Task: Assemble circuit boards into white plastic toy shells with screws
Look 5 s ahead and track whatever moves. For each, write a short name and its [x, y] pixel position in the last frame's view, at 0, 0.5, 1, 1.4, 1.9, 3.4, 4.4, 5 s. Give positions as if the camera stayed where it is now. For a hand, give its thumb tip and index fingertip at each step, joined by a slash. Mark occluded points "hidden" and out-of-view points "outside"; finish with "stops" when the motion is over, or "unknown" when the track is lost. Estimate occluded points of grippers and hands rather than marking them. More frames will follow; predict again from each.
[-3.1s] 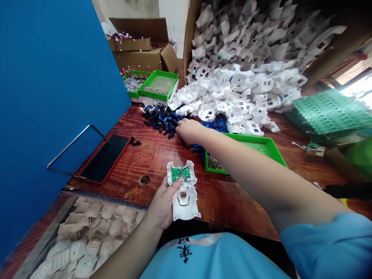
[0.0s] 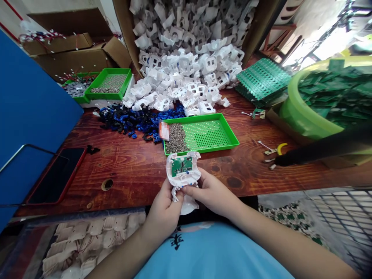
white plastic toy shell with circuit board: [184, 180] [184, 180] [192, 177] [195, 175] stops
blue plastic button: [184, 188] [181, 185] [192, 183] [195, 183] stops
narrow green circuit board with wire: [269, 152] [269, 152] [316, 173] outside [214, 188] [200, 200] [218, 163] [210, 160]
small black plastic piece: hidden hidden hidden hidden hidden hidden [148, 138] [154, 152]
left hand: [184, 187]/[182, 170] [190, 185]/[179, 171] [192, 180]/[172, 162] [201, 192]/[199, 165] [209, 210]/[217, 197] [188, 206]/[194, 196] [144, 136]/[142, 134] [156, 152]/[152, 146]
right hand: [181, 187]/[179, 173] [309, 152]/[303, 151] [280, 143]/[283, 145] [346, 206]/outside [217, 213]/[218, 184] [211, 201]/[205, 199] [226, 171]/[224, 163] [219, 166]/[218, 160]

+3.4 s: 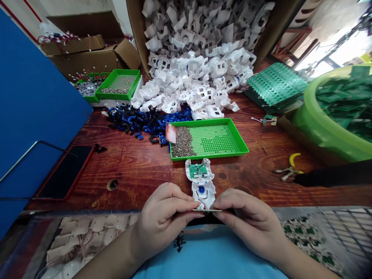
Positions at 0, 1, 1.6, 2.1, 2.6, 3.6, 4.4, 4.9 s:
narrow green circuit board with wire: [208, 210] [227, 171] [220, 168] [201, 187] [206, 191] [202, 191] [200, 191] [202, 185]
small black plastic piece: hidden [155, 140] [161, 155] [203, 195] [203, 196] [201, 197] [200, 197] [204, 193]
left hand: [196, 216]/[203, 206] [151, 138]/[149, 136] [164, 155]/[159, 149] [204, 195]/[201, 190] [204, 197]/[201, 194] [201, 193]/[200, 192] [200, 191]/[197, 190] [204, 186]/[200, 184]
right hand: [220, 213]/[214, 211] [236, 181]/[234, 172] [229, 175]/[229, 168] [215, 193]/[208, 187] [219, 195]/[211, 191] [218, 194]/[207, 194] [215, 197]/[205, 194] [207, 200]/[207, 185]

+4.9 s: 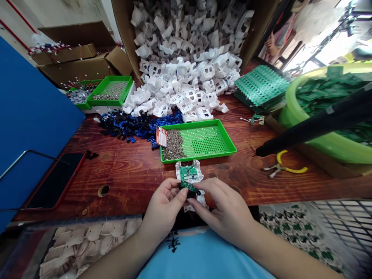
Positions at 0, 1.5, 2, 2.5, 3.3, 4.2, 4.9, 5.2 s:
white plastic toy shell with circuit board: [189, 180] [189, 180] [189, 180] [191, 184] [193, 183] [184, 186] [106, 174] [134, 179]
narrow green circuit board with wire: [189, 187] [196, 182] [193, 193] [191, 190] [192, 193] [183, 195] [113, 182] [138, 186]
small black plastic piece: [191, 194] [193, 187] [196, 198] [192, 196] [192, 197] [184, 201] hidden hidden
black electric screwdriver: [320, 124] [320, 124] [320, 124] [320, 124] [320, 124] [320, 124] [305, 158] [283, 143]
left hand: [190, 187]/[187, 186] [178, 196]/[182, 189] [187, 198]/[192, 193] [189, 193]/[188, 190] [188, 198]/[187, 185] [187, 197]/[188, 185] [123, 176]/[116, 163] [146, 183]/[142, 170]
right hand: [194, 201]/[193, 187] [199, 191]/[198, 177] [201, 202]/[194, 188] [202, 196]/[195, 181] [199, 194]/[194, 185] [188, 197]/[184, 186] [317, 146]/[313, 135] [299, 140]/[279, 124]

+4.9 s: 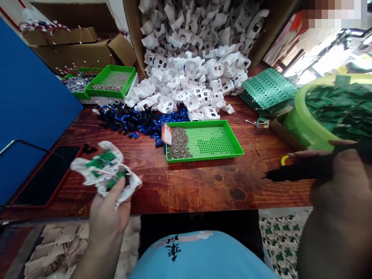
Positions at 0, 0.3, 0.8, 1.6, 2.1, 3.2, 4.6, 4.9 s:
white plastic toy shell with circuit board: [109, 172] [139, 179] [168, 186] [198, 191] [194, 188] [193, 191] stops
narrow green circuit board with wire: [116, 181] [143, 186] [169, 193] [196, 197] [193, 194] [192, 197] stops
black electric screwdriver: [328, 166] [323, 151] [255, 89] [253, 95] [256, 138] [272, 149] [231, 94] [242, 93]
left hand: [127, 175]/[118, 160] [152, 183]/[146, 168] [180, 192]/[177, 185] [207, 205]/[206, 188] [203, 200]/[201, 186] [202, 205]/[202, 189] stops
right hand: [339, 154]/[332, 143] [337, 148]/[307, 129] [234, 102]/[232, 100] [234, 104]/[232, 105] [269, 131]/[248, 132] [256, 158]/[238, 143] [213, 106]/[212, 107] [226, 101]/[224, 102]

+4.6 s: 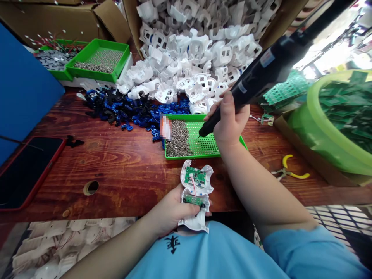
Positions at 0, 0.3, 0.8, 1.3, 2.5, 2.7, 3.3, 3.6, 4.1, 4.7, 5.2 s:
black electric screwdriver: [256, 80] [277, 79] [280, 143] [278, 149] [261, 79] [257, 82] [299, 113] hidden hidden [322, 209] [264, 84]
left hand: [204, 209]/[203, 192] [205, 209]/[203, 192] [207, 210]/[205, 188] [206, 211]/[206, 184] [201, 217]/[205, 193] [201, 219]/[206, 192] [198, 215]/[203, 190] [199, 213]/[203, 185] [197, 215]/[203, 187] [198, 214]/[201, 186] [201, 209]/[200, 188]
right hand: [227, 96]/[223, 97] [247, 89]/[242, 91] [278, 151]/[239, 134] [266, 154]/[236, 141] [229, 98]/[226, 96] [230, 97]/[224, 97] [312, 92]/[280, 102] unknown

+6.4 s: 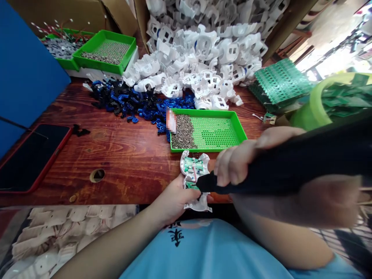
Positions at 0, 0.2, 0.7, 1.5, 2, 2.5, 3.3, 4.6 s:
black electric screwdriver: [280, 124] hidden hidden hidden hidden hidden [292, 159] [283, 167]
left hand: [207, 195]/[205, 175] [207, 194]/[204, 174] [207, 193]/[202, 170] [209, 190]/[200, 167] [209, 190]/[201, 164] [207, 194]/[202, 169] [206, 195]/[204, 179] [203, 199]/[203, 178]

